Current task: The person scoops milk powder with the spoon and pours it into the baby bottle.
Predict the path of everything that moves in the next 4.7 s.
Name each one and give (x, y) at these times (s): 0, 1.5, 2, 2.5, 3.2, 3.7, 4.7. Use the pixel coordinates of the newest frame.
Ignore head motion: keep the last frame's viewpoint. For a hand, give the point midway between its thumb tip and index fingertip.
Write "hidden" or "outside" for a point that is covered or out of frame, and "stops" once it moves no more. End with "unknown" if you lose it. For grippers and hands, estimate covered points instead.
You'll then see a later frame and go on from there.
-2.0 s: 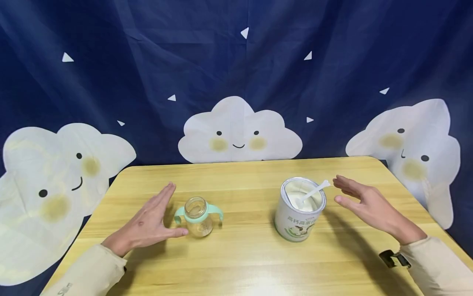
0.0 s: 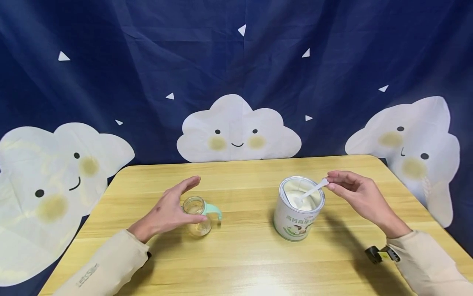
white plastic measuring spoon: (313, 190) (311, 191) (311, 191) (308, 189) (305, 191) (305, 198) (310, 189)
left hand: (201, 197) (262, 203) (271, 203) (281, 201) (298, 202) stops
right hand: (328, 181) (324, 184) (322, 185) (325, 182) (319, 189) (312, 195) (326, 179)

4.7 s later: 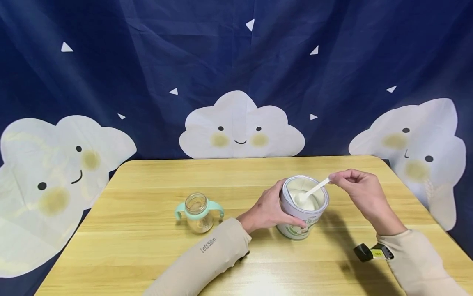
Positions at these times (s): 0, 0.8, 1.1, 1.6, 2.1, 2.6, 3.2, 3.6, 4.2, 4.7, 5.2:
white plastic measuring spoon: (314, 189) (315, 188) (316, 187) (317, 184) (319, 178) (316, 174) (307, 172) (300, 172) (289, 171) (275, 173) (263, 175)
left hand: (300, 202) (300, 201) (300, 201) (299, 201) (285, 198) (270, 192) (258, 192) (246, 190) (226, 189) (208, 188) (194, 191)
right hand: (330, 179) (332, 178) (334, 177) (336, 173) (339, 169) (336, 165) (327, 162) (320, 161) (307, 160) (294, 162) (281, 162)

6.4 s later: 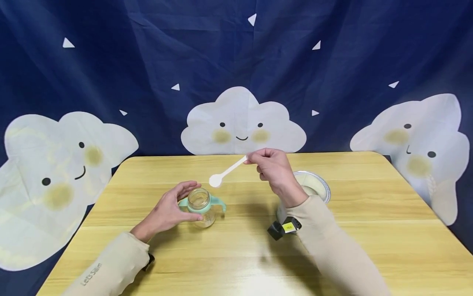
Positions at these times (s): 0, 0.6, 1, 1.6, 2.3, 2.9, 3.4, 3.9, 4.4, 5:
white plastic measuring spoon: (228, 171) (216, 176) (212, 181) (211, 187) (212, 189) stops
right hand: (246, 159) (232, 165) (228, 169) (226, 176) (227, 177) (228, 179) (228, 181) (230, 187) stops

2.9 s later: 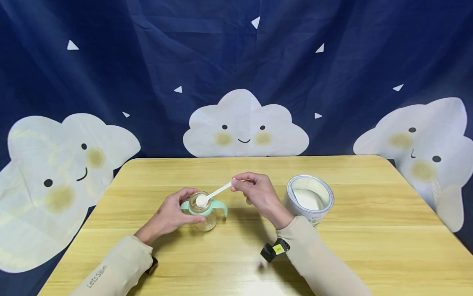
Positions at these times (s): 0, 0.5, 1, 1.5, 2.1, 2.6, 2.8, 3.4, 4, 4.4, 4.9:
white plastic measuring spoon: (215, 193) (215, 193) (215, 194) (213, 195) (214, 196) (216, 194) (216, 190) (224, 186) (242, 180) (258, 176) (277, 172)
left hand: (202, 207) (202, 207) (201, 208) (201, 208) (201, 207) (202, 207) (202, 207) (204, 200) (208, 196) (217, 193) (228, 190)
right hand: (230, 182) (230, 184) (232, 190) (231, 192) (231, 193) (234, 191) (236, 188) (244, 183) (262, 177) (279, 173) (299, 171)

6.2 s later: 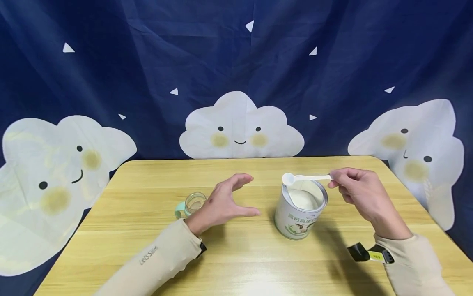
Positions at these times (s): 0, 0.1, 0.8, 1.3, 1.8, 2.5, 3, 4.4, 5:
white plastic measuring spoon: (306, 178) (309, 178) (317, 184) (316, 187) (314, 190) (310, 190) (304, 192) (318, 190) (318, 188)
left hand: (256, 195) (259, 196) (281, 199) (293, 200) (297, 200) stops
right hand: (329, 178) (331, 178) (341, 183) (337, 185) (331, 186) (324, 188) (308, 190) (340, 184) (342, 184)

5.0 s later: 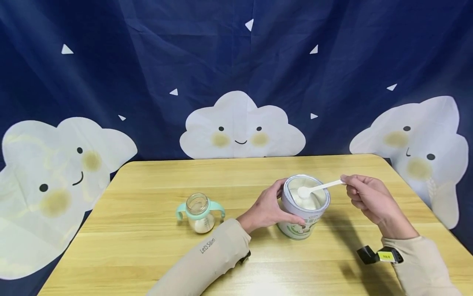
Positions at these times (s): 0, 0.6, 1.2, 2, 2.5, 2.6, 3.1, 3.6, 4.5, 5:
white plastic measuring spoon: (320, 187) (321, 183) (316, 180) (303, 176) (296, 175) (294, 175) (284, 172) (276, 173) (259, 175) (249, 175)
left hand: (298, 200) (293, 198) (282, 198) (270, 194) (264, 190) (263, 190) (252, 185) (245, 183) (219, 179) (209, 184)
right hand: (344, 184) (346, 181) (344, 177) (330, 172) (322, 171) (321, 171) (308, 168) (301, 168) (281, 169) (272, 168)

